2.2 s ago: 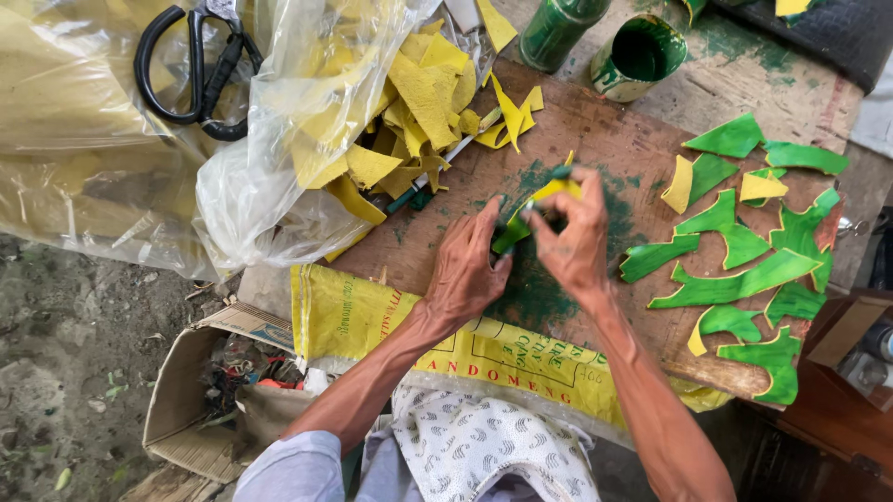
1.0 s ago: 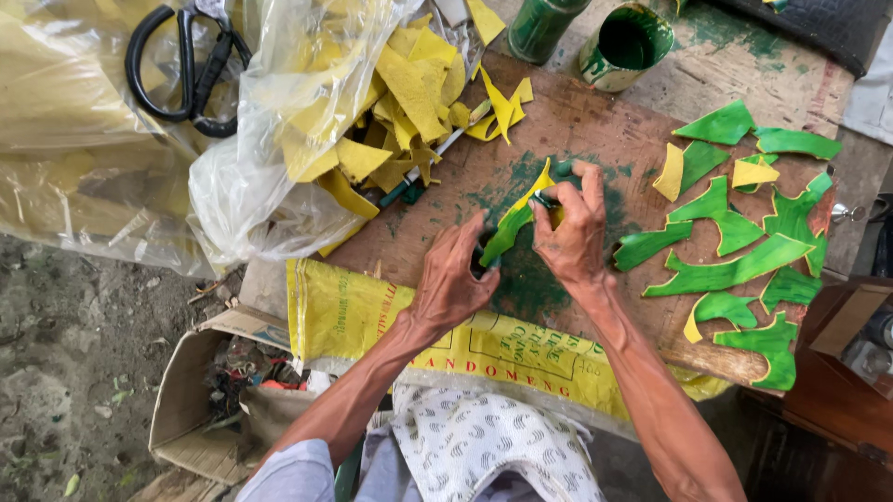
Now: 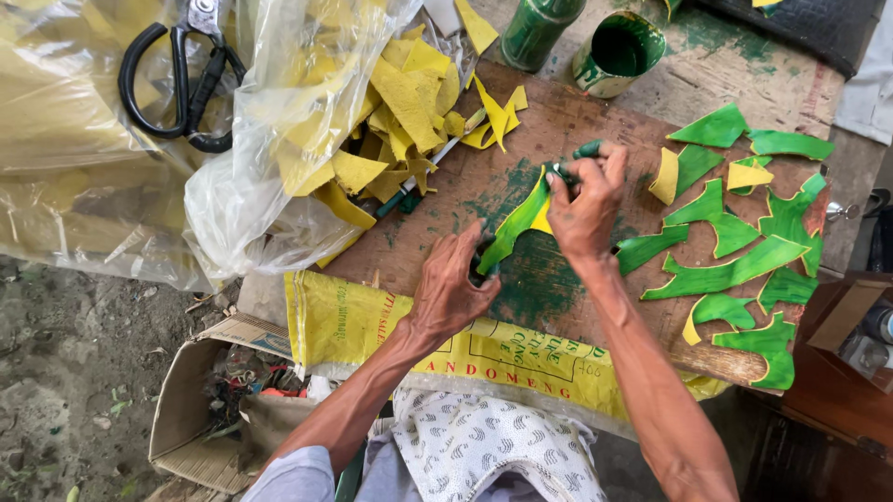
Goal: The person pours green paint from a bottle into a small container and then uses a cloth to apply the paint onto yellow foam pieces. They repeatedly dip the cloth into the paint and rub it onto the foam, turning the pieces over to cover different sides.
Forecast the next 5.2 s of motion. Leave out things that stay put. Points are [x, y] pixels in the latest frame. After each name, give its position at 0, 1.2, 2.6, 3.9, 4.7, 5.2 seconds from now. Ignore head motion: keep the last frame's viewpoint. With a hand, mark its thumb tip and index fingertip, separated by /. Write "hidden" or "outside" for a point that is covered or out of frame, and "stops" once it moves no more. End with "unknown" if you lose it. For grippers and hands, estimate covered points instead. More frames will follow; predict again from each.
three-pointed yellow-green foam piece: [525, 216] [518, 222] [529, 237] [539, 243] stops
small green-stained cloth wad: [555, 173] [537, 215] [560, 247] [546, 221] [551, 235] [573, 223]
left hand: [494, 275]/[480, 220] [490, 287]/[484, 234] [540, 197]/[528, 181] [524, 214]/[510, 188] [524, 211]/[519, 189] [520, 211]/[521, 189]
right hand: [552, 178]/[566, 175] [528, 220]/[542, 211] [558, 253]/[568, 247] [552, 209]/[567, 212] [548, 231]/[567, 230] [568, 225]/[585, 225]

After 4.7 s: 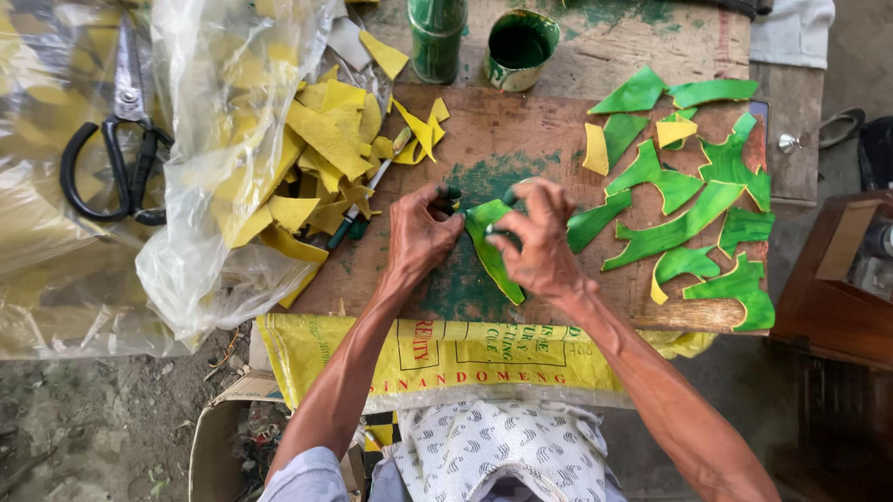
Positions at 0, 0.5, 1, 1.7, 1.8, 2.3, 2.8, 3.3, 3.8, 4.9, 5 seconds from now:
three-pointed yellow-green foam piece: [487, 237] [488, 238] [485, 240] [488, 229] [490, 224] [475, 226] [468, 228] [459, 235] stops
small green-stained cloth wad: [494, 230] [514, 214] [511, 211] [545, 202] [543, 211] [504, 226] [494, 227] [457, 252] [454, 248] [461, 240] [461, 243]
left hand: [460, 214]/[453, 195] [456, 215]/[454, 195] [459, 208]/[469, 187] [484, 194]/[513, 171] [468, 219]/[480, 171] [445, 281]/[434, 237] [445, 275]/[426, 234] [420, 285]/[405, 243] [414, 282]/[392, 235] [437, 286]/[413, 241] [438, 279]/[417, 238]
right hand: [491, 226]/[507, 221] [510, 217]/[525, 213] [506, 213]/[519, 208] [527, 208]/[545, 203] [531, 216]/[547, 210] [500, 234]/[512, 226] [489, 225]/[504, 222] [455, 264]/[465, 253] [445, 260]/[455, 251] [458, 247]/[463, 237] [458, 252]/[464, 239]

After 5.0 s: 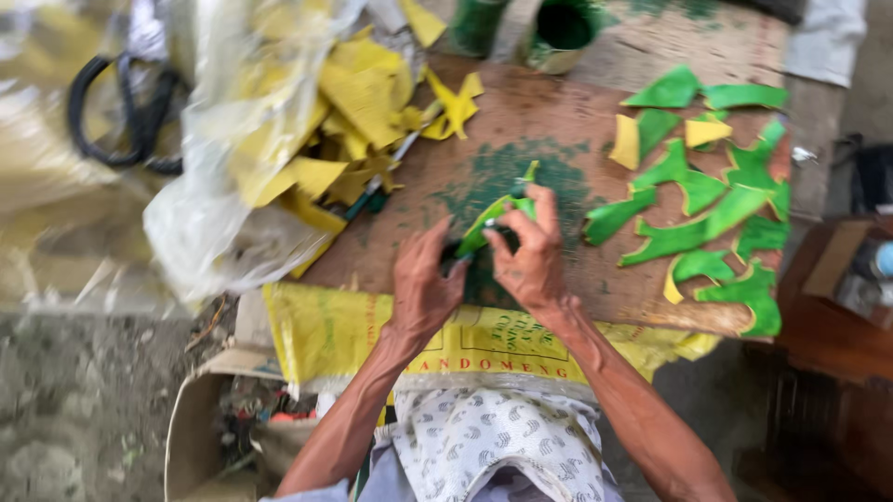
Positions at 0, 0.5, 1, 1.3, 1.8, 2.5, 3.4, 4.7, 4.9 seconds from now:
three-pointed yellow-green foam piece: [490, 218] [502, 213] [508, 210] [501, 208] [501, 209] [500, 196] [506, 196] [506, 202] [509, 205]
small green-stained cloth wad: [493, 226] [506, 208] [532, 168] [499, 217] [528, 192] [511, 205] [560, 194] [536, 187] [537, 211]
left hand: [464, 260]/[450, 216] [466, 259]/[452, 218] [466, 259]/[455, 222] [464, 260]/[455, 220] [463, 263]/[453, 229] [490, 230]/[481, 180] stops
right hand: [489, 235]/[497, 222] [491, 223]/[508, 223] [526, 170]/[545, 167] [491, 217]/[508, 211] [517, 198]/[534, 195] [507, 211]/[525, 201] [552, 199]/[567, 200] [530, 200]/[551, 197] [533, 211]/[548, 205]

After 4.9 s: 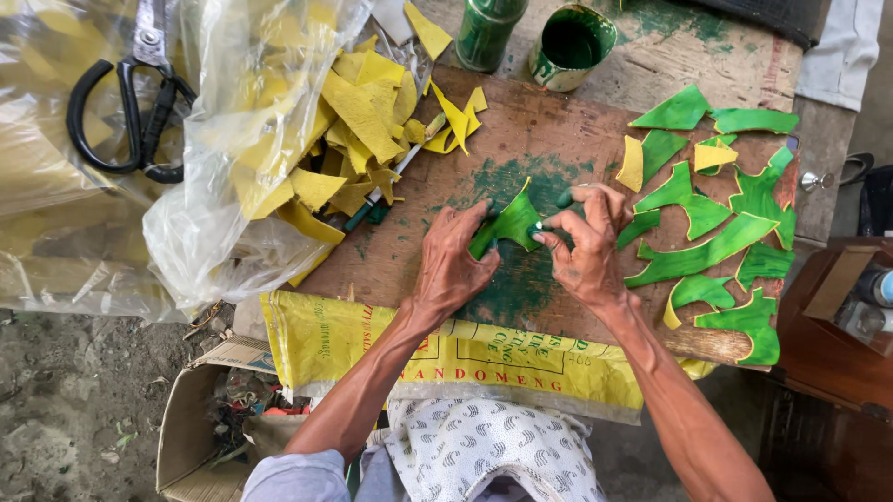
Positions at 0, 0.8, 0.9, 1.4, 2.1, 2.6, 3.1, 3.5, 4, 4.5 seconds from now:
three-pointed yellow-green foam piece: [512, 222] [513, 218] [511, 228] [512, 219] [494, 218] [486, 228] [484, 232] [488, 226] [484, 224] [503, 218]
small green-stained cloth wad: [540, 227] [538, 191] [537, 204] [568, 162] [458, 265] [493, 227] [484, 243] [481, 241] [477, 239] [544, 162]
left hand: [492, 249]/[486, 202] [492, 249]/[483, 199] [492, 251]/[482, 195] [492, 247]/[479, 188] [432, 274]/[421, 226] [432, 279]/[415, 222] [429, 279]/[415, 222] [430, 277]/[414, 220] [463, 278]/[444, 221] [468, 271]/[449, 227]
right hand: [536, 227]/[552, 221] [527, 206]/[548, 202] [523, 209]/[541, 204] [545, 166]/[569, 173] [460, 278]/[470, 266] [486, 242]/[497, 236] [472, 248]/[487, 245] [452, 255]/[469, 251] [475, 255]/[485, 243] [530, 157]/[552, 163]

